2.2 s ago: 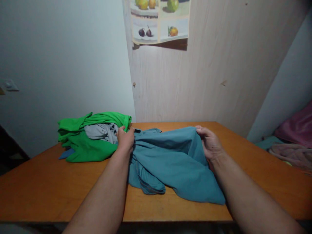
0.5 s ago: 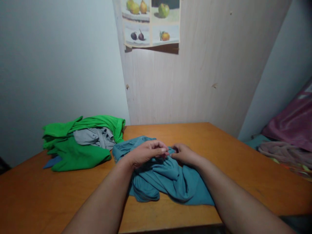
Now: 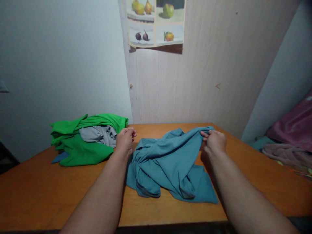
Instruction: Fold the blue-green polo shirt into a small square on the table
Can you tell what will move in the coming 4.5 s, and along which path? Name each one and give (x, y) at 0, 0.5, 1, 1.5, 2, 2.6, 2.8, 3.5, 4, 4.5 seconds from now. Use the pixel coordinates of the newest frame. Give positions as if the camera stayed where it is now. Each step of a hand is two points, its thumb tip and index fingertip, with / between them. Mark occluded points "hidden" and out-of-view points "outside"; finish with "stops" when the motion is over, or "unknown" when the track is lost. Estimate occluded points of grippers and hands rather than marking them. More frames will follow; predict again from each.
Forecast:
blue-green polo shirt: (172, 164) (177, 168) (178, 170) (179, 168) (180, 165) (179, 169) (179, 169) (179, 166) (178, 167) (180, 169)
right hand: (206, 131)/(209, 132) (185, 133)/(185, 134) (168, 146)/(170, 138) (180, 136)/(181, 139) (198, 128)/(199, 130) (181, 136)/(179, 142) (182, 134)/(178, 140) (194, 132)/(195, 133) (189, 137)/(189, 135) (190, 138)/(192, 134)

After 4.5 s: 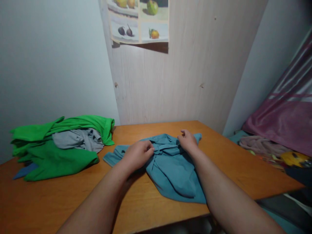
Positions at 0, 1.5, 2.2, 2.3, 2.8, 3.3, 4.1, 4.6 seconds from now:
left hand: (152, 148)/(151, 152) (155, 152)/(157, 155) (136, 149)/(138, 147) (135, 152)/(139, 148) (148, 142)/(149, 139) (156, 156)/(154, 149) (149, 158)/(151, 156) (153, 167)/(154, 167)
right hand: (179, 136)/(180, 132) (172, 133)/(168, 133) (166, 142)/(166, 142) (165, 147)/(164, 143) (170, 145)/(166, 145) (160, 152)/(161, 137) (162, 180)/(162, 183) (165, 162)/(164, 163)

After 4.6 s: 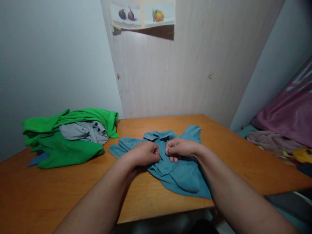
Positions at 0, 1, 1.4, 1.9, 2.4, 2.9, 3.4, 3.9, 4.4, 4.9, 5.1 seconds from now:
left hand: (156, 159)/(157, 160) (161, 151)/(161, 151) (162, 150)/(162, 151) (161, 150)/(162, 151) (162, 150)/(162, 150) (162, 151)/(163, 150) (162, 148)/(163, 148) (161, 147)/(160, 147) (160, 146)/(158, 144) (160, 145)/(156, 140) (159, 146)/(156, 139)
right hand: (168, 155)/(168, 156) (167, 153)/(167, 153) (163, 152)/(167, 152) (169, 149)/(168, 148) (169, 151)/(167, 149) (167, 150)/(166, 149) (165, 148)/(166, 147) (163, 150)/(163, 149) stops

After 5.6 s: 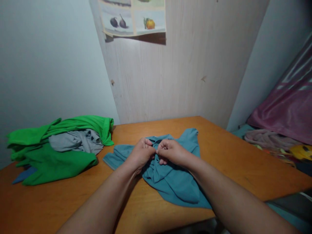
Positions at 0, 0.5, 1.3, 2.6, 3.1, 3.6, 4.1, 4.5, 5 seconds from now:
left hand: (157, 151)/(151, 144) (158, 154)/(157, 145) (161, 164)/(162, 162) (155, 157)/(157, 158) (156, 151)/(156, 152) (155, 147)/(156, 149) stops

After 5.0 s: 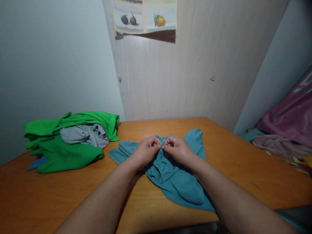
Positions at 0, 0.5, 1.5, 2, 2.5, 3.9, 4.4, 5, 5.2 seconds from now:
left hand: (162, 147)/(160, 148) (160, 148)/(159, 148) (160, 148)/(156, 141) (160, 155)/(163, 149) (163, 165)/(166, 168) (160, 144)/(158, 143) (156, 141)/(156, 142) (164, 144)/(162, 145) (164, 145)/(162, 146)
right hand: (164, 147)/(165, 149) (164, 149)/(164, 151) (162, 148)/(164, 150) (164, 154)/(166, 155) (165, 142)/(164, 143) (172, 147)/(167, 143) (167, 143)/(165, 144) stops

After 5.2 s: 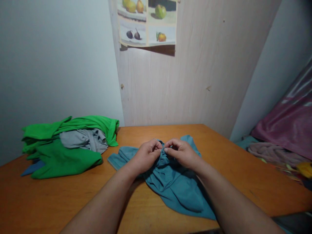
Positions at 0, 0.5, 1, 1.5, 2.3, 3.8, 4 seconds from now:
left hand: (164, 151)/(162, 152) (163, 151)/(162, 152) (162, 151)/(160, 151) (162, 156)/(161, 152) (161, 153)/(157, 147) stops

